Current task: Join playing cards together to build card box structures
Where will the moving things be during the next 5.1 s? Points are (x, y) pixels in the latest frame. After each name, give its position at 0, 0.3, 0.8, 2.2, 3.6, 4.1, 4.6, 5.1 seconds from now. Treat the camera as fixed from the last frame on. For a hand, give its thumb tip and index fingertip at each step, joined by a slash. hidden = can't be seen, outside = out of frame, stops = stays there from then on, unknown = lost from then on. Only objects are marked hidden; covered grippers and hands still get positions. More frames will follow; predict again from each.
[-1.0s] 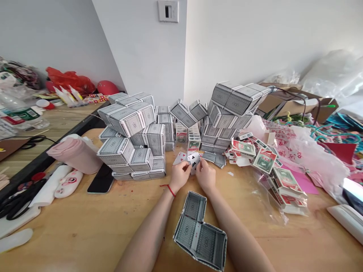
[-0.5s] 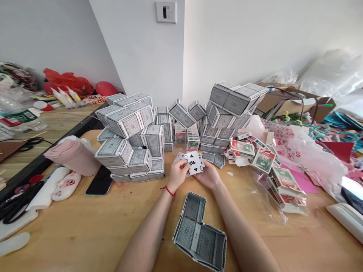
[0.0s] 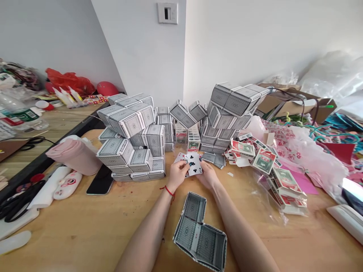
left hand: (191, 165)/(189, 172) (192, 166)/(188, 174) (193, 167)/(189, 175) (189, 164)/(186, 169) (189, 167)/(188, 169) (190, 167)/(187, 170) (190, 166)/(192, 164) (187, 163)/(189, 160)
right hand: (199, 162)/(196, 162) (199, 160)/(194, 162) (198, 161)/(196, 159) (201, 163)/(198, 166) (198, 163)/(200, 166) (198, 162)/(199, 172) (198, 162)/(202, 170) (197, 163)/(198, 163)

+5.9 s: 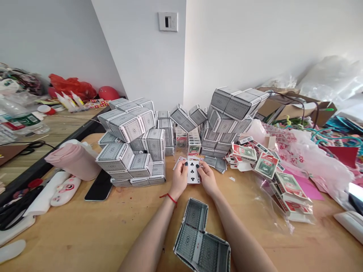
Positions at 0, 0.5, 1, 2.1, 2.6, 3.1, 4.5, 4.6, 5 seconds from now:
black clubs playing cards: (193, 172) (192, 171) (192, 172) (194, 175) (193, 176) (191, 175) (191, 177) stops
left hand: (187, 166)/(189, 163) (186, 166)/(189, 160) (184, 167)/(188, 162) (187, 169)/(190, 167) (186, 170)/(190, 170) (187, 169)/(192, 167) (192, 169)/(195, 168) (191, 169)/(195, 169) (190, 169)/(191, 176)
right hand: (198, 167)/(196, 164) (197, 167)/(193, 162) (197, 167)/(194, 164) (198, 170)/(196, 167) (198, 170)/(198, 169) (199, 168)/(199, 170) (194, 173)/(189, 173) (194, 173)/(190, 174) (191, 174)/(188, 176)

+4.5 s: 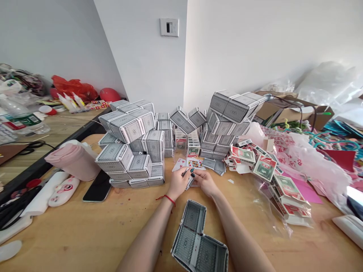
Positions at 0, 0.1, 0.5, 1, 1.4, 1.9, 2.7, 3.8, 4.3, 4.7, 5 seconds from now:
black clubs playing cards: (190, 179) (190, 179) (189, 180) (191, 171) (192, 172) (191, 166) (189, 174) stops
left hand: (191, 171)/(194, 170) (190, 171)/(194, 170) (189, 171)/(190, 177) (188, 170)/(185, 167) (188, 170)/(187, 166) (186, 167)/(187, 165) (184, 170)/(186, 172) (185, 170)/(188, 166) (185, 170)/(188, 169) stops
right hand: (193, 175)/(188, 174) (193, 175)/(189, 175) (189, 175)/(187, 178) (197, 169)/(197, 172) (198, 169)/(196, 166) (197, 169)/(201, 170) (194, 171)/(194, 173) (195, 172)/(193, 170) stops

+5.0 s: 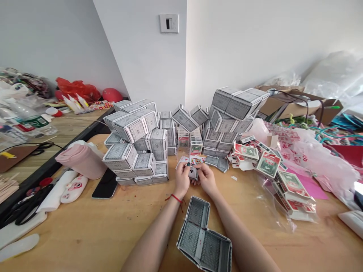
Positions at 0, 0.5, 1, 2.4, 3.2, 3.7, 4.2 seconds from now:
right hand: (197, 170)/(195, 168) (195, 168)/(193, 172) (194, 169)/(190, 170) (194, 176)/(189, 177) (194, 175)/(189, 172) (198, 168)/(196, 168) (200, 170)/(197, 170)

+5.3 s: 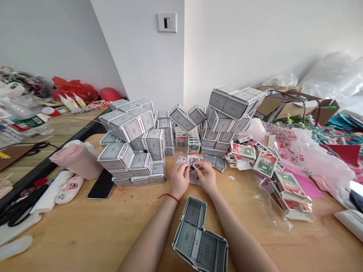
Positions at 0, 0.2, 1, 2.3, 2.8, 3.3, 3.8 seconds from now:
left hand: (188, 169)/(191, 167) (189, 169)/(193, 166) (187, 169)/(190, 167) (182, 170)/(188, 164) (189, 168)/(186, 158) (187, 169)/(191, 164) (191, 170)/(194, 169)

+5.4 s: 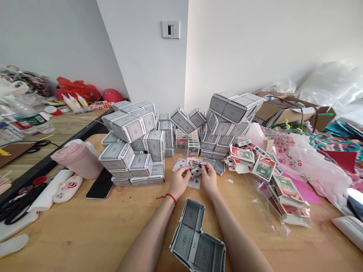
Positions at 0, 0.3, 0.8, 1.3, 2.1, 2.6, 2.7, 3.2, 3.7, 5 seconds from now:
left hand: (189, 172)/(192, 169) (190, 172)/(192, 169) (188, 171)/(189, 170) (185, 169)/(186, 169) (187, 172)/(191, 170) (184, 172)/(190, 169) (185, 171)/(190, 169) (185, 170)/(189, 169) (179, 172)/(187, 167) (185, 169)/(188, 161)
right hand: (201, 166)/(200, 166) (196, 169)/(197, 168) (198, 168)/(194, 166) (196, 169)/(193, 167) (196, 173)/(190, 170) (194, 172)/(191, 171) (194, 172)/(191, 170) (196, 175)/(190, 169) (196, 175)/(191, 167) (195, 170)/(192, 168)

